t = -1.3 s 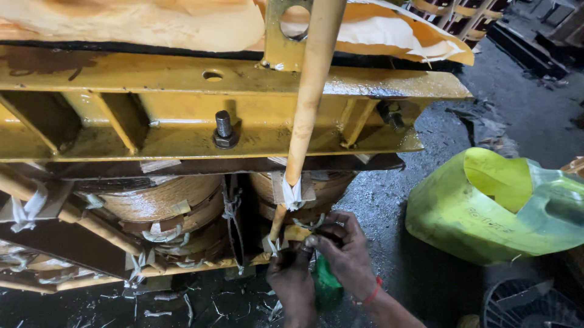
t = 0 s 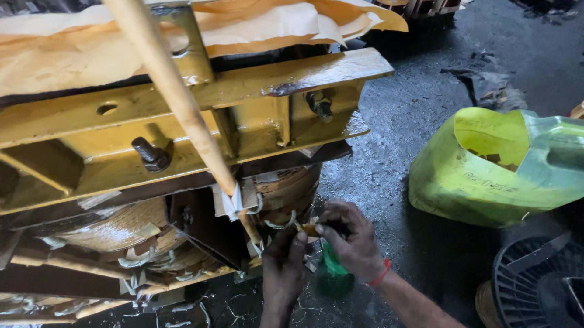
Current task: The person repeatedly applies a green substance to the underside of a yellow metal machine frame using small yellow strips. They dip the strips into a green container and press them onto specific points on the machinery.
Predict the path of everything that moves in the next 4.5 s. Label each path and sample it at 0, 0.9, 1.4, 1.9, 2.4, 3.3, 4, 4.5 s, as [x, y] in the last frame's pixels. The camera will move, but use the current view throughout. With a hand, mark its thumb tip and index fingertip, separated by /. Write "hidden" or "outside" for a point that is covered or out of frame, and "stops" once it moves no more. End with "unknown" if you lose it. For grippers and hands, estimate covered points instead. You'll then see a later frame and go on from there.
small yellow paper strip: [310, 230] [353, 281] hidden hidden hidden hidden hidden [333, 241]
left hand: [304, 235]/[305, 229] [293, 244]/[298, 232] [298, 245]/[297, 234] [298, 246]/[292, 234] [293, 264]/[289, 231] [288, 247]/[285, 230] [296, 252]/[294, 229] [299, 243]/[297, 225]
right hand: [318, 230]/[323, 208] [355, 288]/[358, 269] [354, 284]/[352, 256] [348, 280]/[346, 265] [303, 285]/[306, 237] [310, 257]/[309, 215] [304, 259]/[300, 235] [317, 243]/[304, 231]

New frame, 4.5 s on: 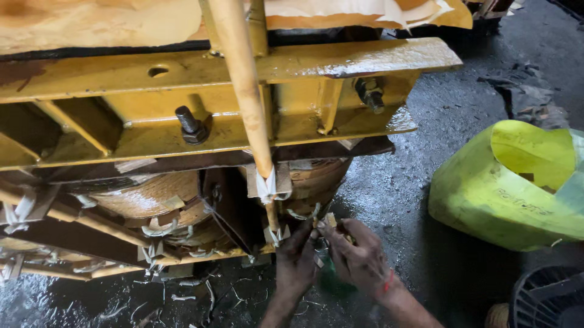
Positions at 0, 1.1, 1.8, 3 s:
small yellow paper strip: [349, 240] hidden hidden outside
left hand: [312, 237]/[312, 219] [315, 234]/[311, 226] [312, 236]/[307, 228] outside/[231, 321]
right hand: [332, 240]/[322, 225] [395, 298]/[389, 263] [383, 292]/[395, 266] outside

